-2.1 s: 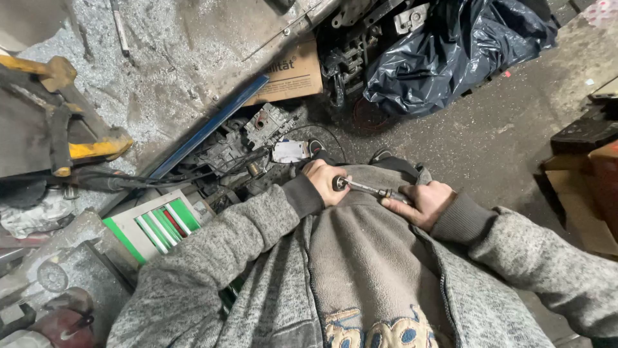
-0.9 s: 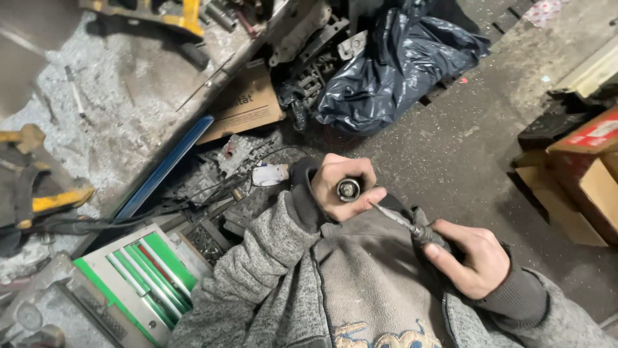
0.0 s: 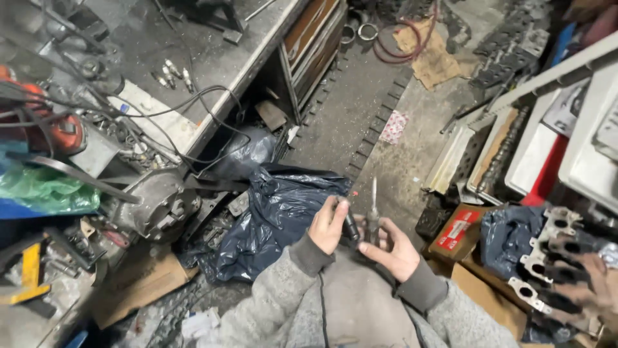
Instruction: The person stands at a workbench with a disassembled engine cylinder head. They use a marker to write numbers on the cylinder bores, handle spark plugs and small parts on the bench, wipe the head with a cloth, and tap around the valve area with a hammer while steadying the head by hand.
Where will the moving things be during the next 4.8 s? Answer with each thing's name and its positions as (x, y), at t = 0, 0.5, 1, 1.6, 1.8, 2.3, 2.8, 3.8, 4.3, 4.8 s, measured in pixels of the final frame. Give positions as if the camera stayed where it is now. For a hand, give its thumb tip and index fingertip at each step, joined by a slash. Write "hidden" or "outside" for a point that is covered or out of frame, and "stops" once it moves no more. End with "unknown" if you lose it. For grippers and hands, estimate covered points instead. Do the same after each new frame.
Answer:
flathead screwdriver: (373, 220) (366, 51) outside outside outside (260, 63) (238, 61) stops
black deep socket: (348, 222) (347, 41) outside outside outside (232, 49) (217, 73) (184, 18) stops
left hand: (343, 203)/(347, 205) (340, 60)/(331, 49) outside outside outside (228, 58)/(233, 71) (210, 84)/(214, 92) outside outside outside
right hand: (363, 243)/(364, 220) (360, 61)/(354, 60) outside outside outside (264, 65)/(259, 63) (255, 49)/(247, 54) outside outside outside

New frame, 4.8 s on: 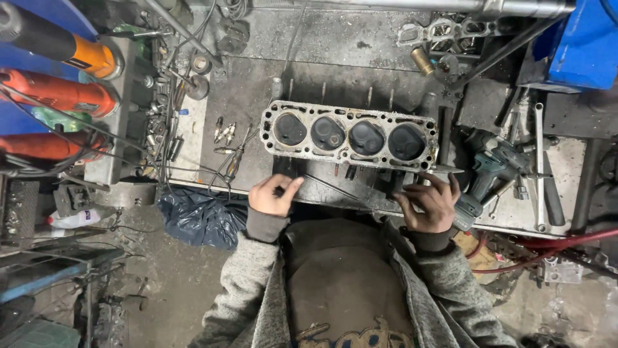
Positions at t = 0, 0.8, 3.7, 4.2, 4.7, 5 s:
left hand: (300, 180)/(290, 181) (349, 201)/(349, 175) unknown
right hand: (400, 190)/(405, 189) (417, 211)/(426, 204) outside outside outside outside

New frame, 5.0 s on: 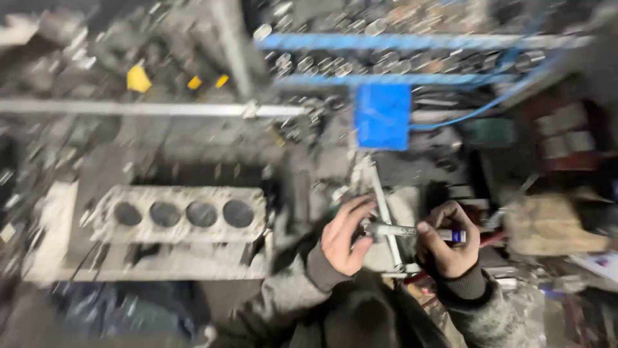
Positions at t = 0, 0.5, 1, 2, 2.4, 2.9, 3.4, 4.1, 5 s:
white paint marker with blue end: (425, 233) (259, 341) (250, 297) (236, 232) (238, 231) (243, 228) (238, 233) (245, 235) (214, 255)
white marker cap: (375, 228) (230, 337) (152, 331) (156, 323) (155, 325) (154, 321) (158, 312) hidden hidden
left hand: (370, 241)/(368, 209) (226, 319)/(228, 316) (137, 325)/(157, 338) (147, 314)/(164, 319) (144, 314)/(162, 321) (144, 310)/(160, 320) (149, 301)/(165, 308) (161, 298)/(172, 302) (203, 301)/(203, 291)
right hand: (429, 226)/(437, 226) (240, 335)/(250, 332) (278, 260)/(277, 250) (223, 240)/(228, 232) (223, 237)/(229, 230) (228, 235)/(235, 229) (226, 238)/(230, 228) (234, 238)/(238, 228) (202, 255)/(208, 245)

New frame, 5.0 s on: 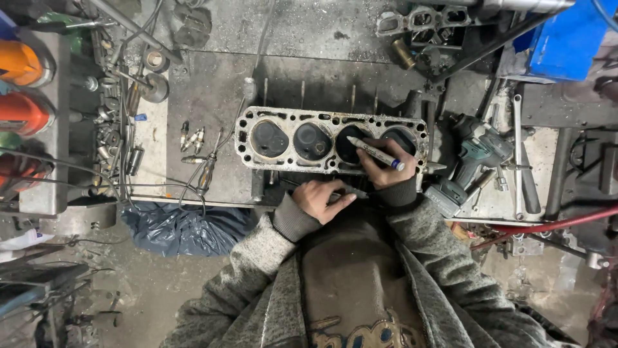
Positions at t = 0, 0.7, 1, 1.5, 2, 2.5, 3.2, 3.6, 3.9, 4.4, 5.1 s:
white paint marker with blue end: (376, 153) (377, 154) (378, 156) (399, 159) (393, 158) (393, 161) (394, 157) (394, 155) (392, 159) (351, 145) (335, 143)
left hand: (353, 198)/(343, 187) (353, 198)/(342, 187) (352, 200)/(340, 188) (346, 198)/(334, 186) (347, 199)/(334, 184) (347, 200)/(334, 184) (346, 200)/(333, 185) (347, 199)/(334, 185) (346, 198)/(333, 185) (343, 195)/(330, 183) (330, 192)/(317, 186)
right hand: (362, 150)/(369, 140) (363, 151)/(369, 141) (361, 157)/(364, 148) (385, 159)/(390, 151) (378, 156)/(382, 149) (376, 159)/(379, 154) (380, 153)/(383, 151) (378, 152)/(380, 146) (378, 156)/(381, 152) (340, 142)/(344, 129) (321, 144)/(325, 132)

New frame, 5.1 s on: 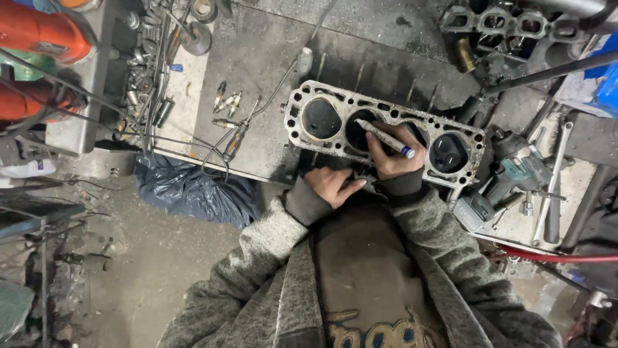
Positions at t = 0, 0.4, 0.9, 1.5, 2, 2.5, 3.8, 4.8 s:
white paint marker with blue end: (385, 137) (383, 135) (407, 133) (395, 138) (395, 141) (398, 141) (364, 126) (370, 125)
left hand: (364, 185)/(349, 177) (358, 191)/(336, 191) (359, 196)/(337, 194) (361, 200)/(329, 202) (362, 196)/(346, 186) (363, 197)/(347, 184) (360, 195)/(341, 184) (359, 195)/(340, 183)
right hand: (370, 135)/(377, 123) (369, 132)/(375, 123) (387, 130)/(394, 123) (377, 135)/(379, 129) (377, 136)/(380, 130) (379, 136)/(382, 131) (344, 124)/(349, 118) (352, 127)/(353, 120)

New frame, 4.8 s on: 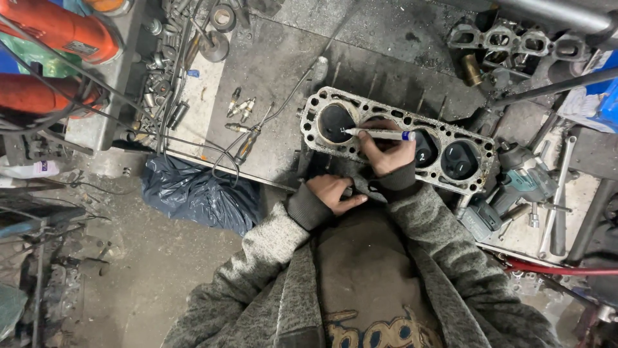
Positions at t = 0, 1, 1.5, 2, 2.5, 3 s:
white paint marker with blue end: (380, 133) (366, 115) (368, 114) (398, 173) (424, 223) (472, 277)
white marker cap: hidden hidden hidden (324, 185) (374, 213) (452, 265)
left hand: (366, 201)/(347, 190) (351, 200)/(334, 183) (349, 202)/(333, 183) (327, 189)/(338, 175) (384, 220)/(385, 209) (447, 250)/(455, 247)
right hand: (362, 134)/(363, 128) (348, 116)/(349, 109) (350, 115)/(350, 108) (393, 174)/(385, 164) (407, 224)/(404, 216) (482, 266)/(484, 269)

